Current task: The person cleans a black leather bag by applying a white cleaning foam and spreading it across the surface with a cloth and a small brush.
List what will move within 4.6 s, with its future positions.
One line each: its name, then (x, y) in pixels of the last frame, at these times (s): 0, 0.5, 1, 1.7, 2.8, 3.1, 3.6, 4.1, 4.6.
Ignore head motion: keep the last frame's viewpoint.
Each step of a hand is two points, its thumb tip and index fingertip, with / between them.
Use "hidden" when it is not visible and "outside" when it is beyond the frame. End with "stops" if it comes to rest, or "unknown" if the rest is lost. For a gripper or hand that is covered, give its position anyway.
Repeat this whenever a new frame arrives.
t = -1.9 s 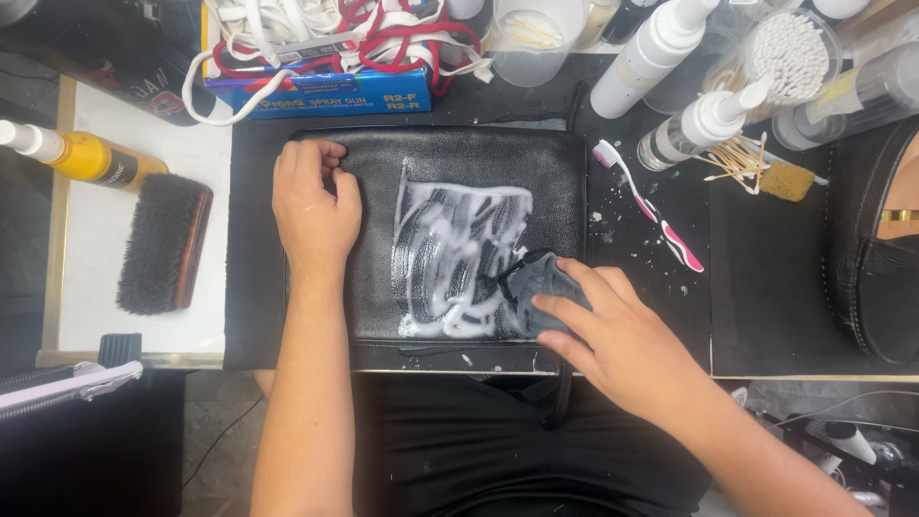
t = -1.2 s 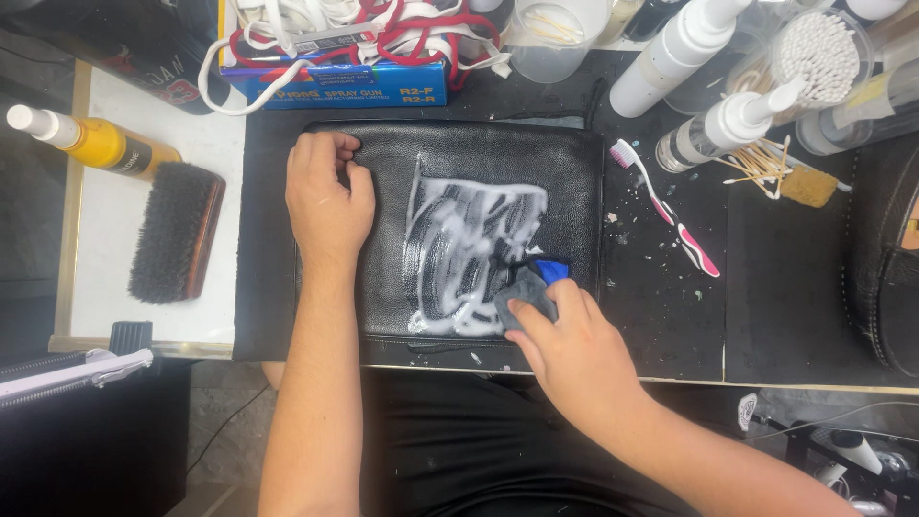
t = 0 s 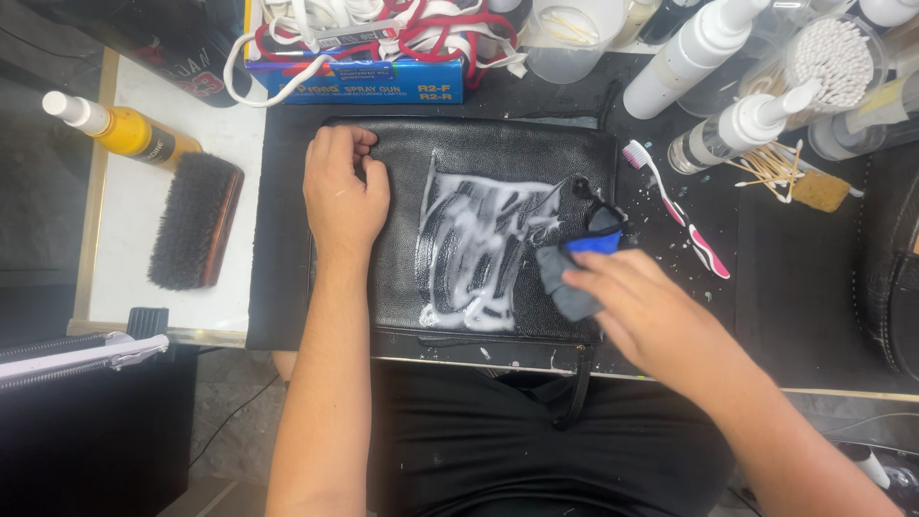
grey and blue cloth: (582, 258) (489, 293) (462, 272) (502, 249) (604, 186) (586, 186) (521, 209) (510, 249) (561, 224)
right hand: (598, 323)/(569, 273) (505, 366)/(466, 339) (443, 339)/(420, 319) (490, 307)/(470, 276) (597, 208)/(606, 169) (563, 220)/(578, 172) (525, 250)/(505, 213) (515, 290)/(502, 253) (560, 229)/(562, 202)

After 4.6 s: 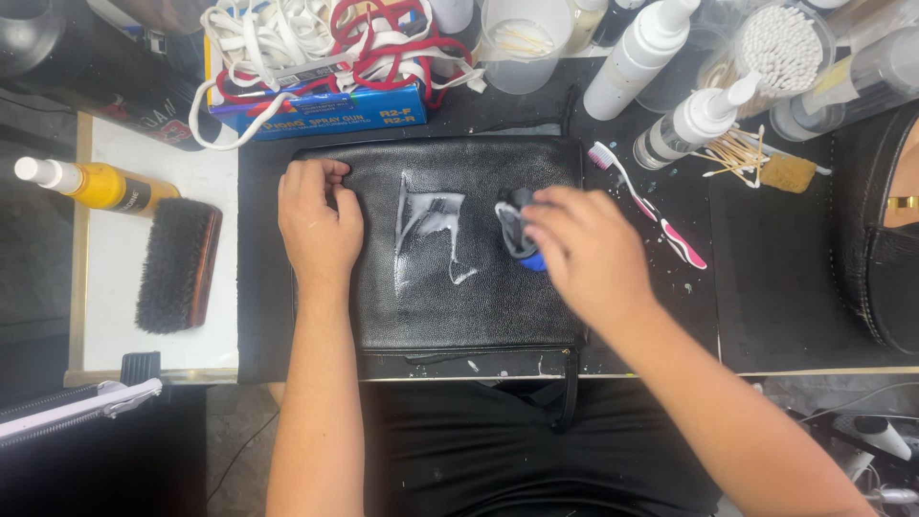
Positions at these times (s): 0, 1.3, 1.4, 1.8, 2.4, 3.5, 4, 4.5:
grey and blue cloth: (526, 230) (422, 234) (420, 251) (444, 184) (409, 293) (489, 325) (408, 204) (505, 338)
left hand: (338, 190)/(342, 175) (323, 185)/(336, 170) (322, 186)/(335, 171) (317, 189)/(330, 166) (312, 191)/(323, 165) (317, 192)/(330, 171) (306, 194)/(321, 165) (305, 194)/(322, 168)
right hand: (526, 235)/(524, 209) (440, 249)/(413, 217) (444, 271)/(410, 243) (459, 200)/(439, 164) (429, 284)/(398, 290) (527, 326)/(479, 324) (437, 214)/(405, 184) (541, 327)/(498, 337)

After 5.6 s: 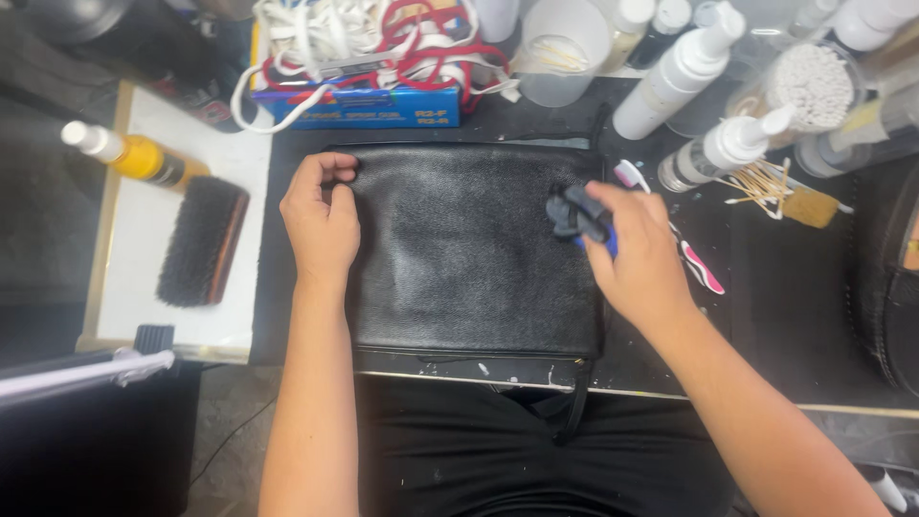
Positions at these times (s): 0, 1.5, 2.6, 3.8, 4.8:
grey and blue cloth: (583, 215) (328, 203) (349, 337) (685, 258) (691, 251)
left hand: (336, 187)/(348, 162) (283, 221)/(301, 191) (280, 225)/(235, 161) (513, 364)/(510, 295) (547, 259)/(534, 177)
right hand: (587, 240)/(594, 192) (357, 216)/(329, 181) (377, 342)/(325, 326) (665, 271)/(724, 249) (674, 264)/(725, 245)

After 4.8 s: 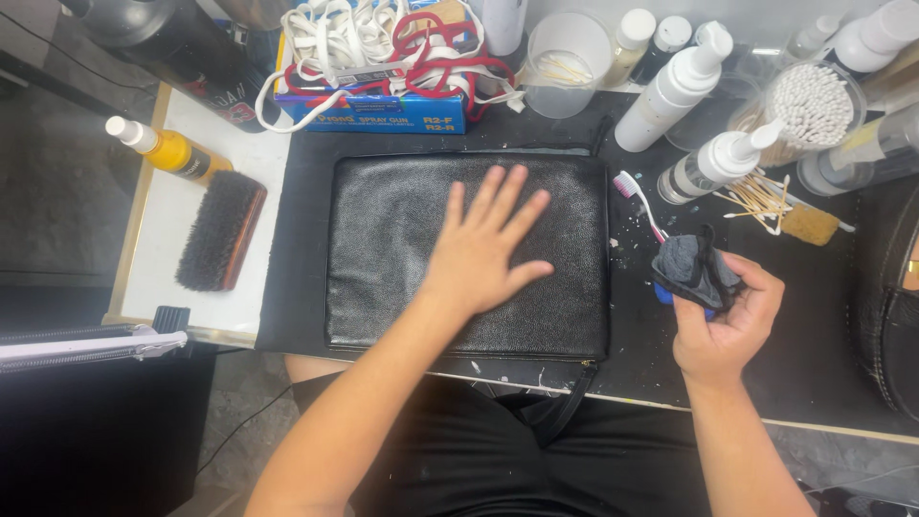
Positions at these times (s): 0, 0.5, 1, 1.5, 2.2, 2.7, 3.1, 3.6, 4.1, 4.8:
grey and blue cloth: (695, 271) (681, 270) (413, 184) (327, 184) (372, 212) (359, 358) (519, 346) (736, 282) (783, 270) (783, 271)
left hand: (551, 269)/(543, 190) (371, 204)/(327, 156) (319, 206)/(320, 194) (309, 213)/(312, 211) (308, 210)/(331, 188) (308, 213)/(334, 192) (320, 218)/(333, 192) (480, 282)/(460, 220) (557, 268)/(541, 195) (617, 262)/(607, 185)
right hand: (677, 283)/(729, 267) (660, 281)/(710, 265) (425, 207)/(413, 157) (346, 190)/(324, 162) (388, 222)/(363, 201) (387, 362)/(349, 356) (540, 358)/(506, 333) (729, 296)/(770, 270) (765, 288)/(795, 286) (754, 286)/(787, 259)

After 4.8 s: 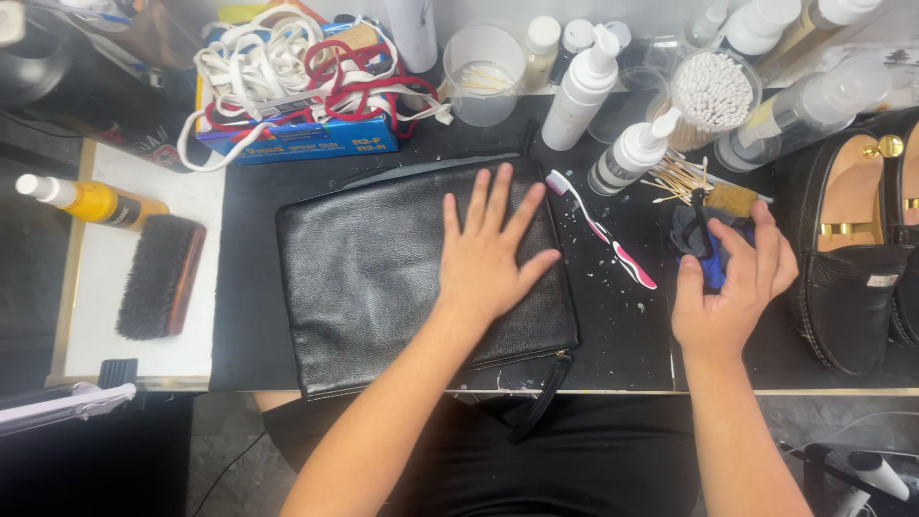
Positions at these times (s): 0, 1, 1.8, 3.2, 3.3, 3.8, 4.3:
left hand: (556, 256)/(535, 182) (453, 236)/(411, 173) (390, 286)/(337, 233) (402, 287)/(370, 230) (389, 280)/(370, 229) (388, 281)/(371, 230) (460, 308)/(429, 235)
right hand: (686, 262)/(712, 232) (677, 253)/(735, 219) (459, 330)/(445, 253) (412, 293)/(410, 209) (426, 339)/(406, 259) (430, 335)/(432, 244) (472, 237)/(466, 182)

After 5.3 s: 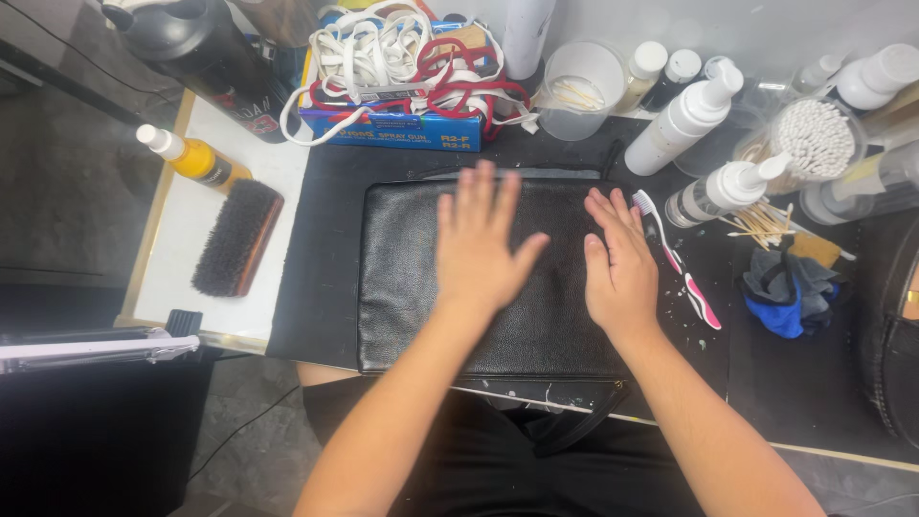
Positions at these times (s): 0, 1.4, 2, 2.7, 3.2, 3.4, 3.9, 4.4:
black leather bag: (495, 279) (487, 287) (485, 288) (483, 291) (485, 289) (482, 296) (484, 295) (481, 306)
left hand: (544, 237)/(508, 170) (590, 294)/(563, 221) (538, 346)/(500, 283) (537, 316)/(479, 259) (479, 254)/(429, 190) (518, 304)/(456, 255) (465, 253)/(407, 199) (594, 344)/(554, 267)
right hand: (592, 235)/(588, 200) (610, 233)/(585, 226) (595, 237)/(583, 218) (603, 232)/(612, 197) (605, 232)/(610, 198) (605, 231)/(606, 198) (596, 233)/(602, 202) (614, 230)/(597, 206)

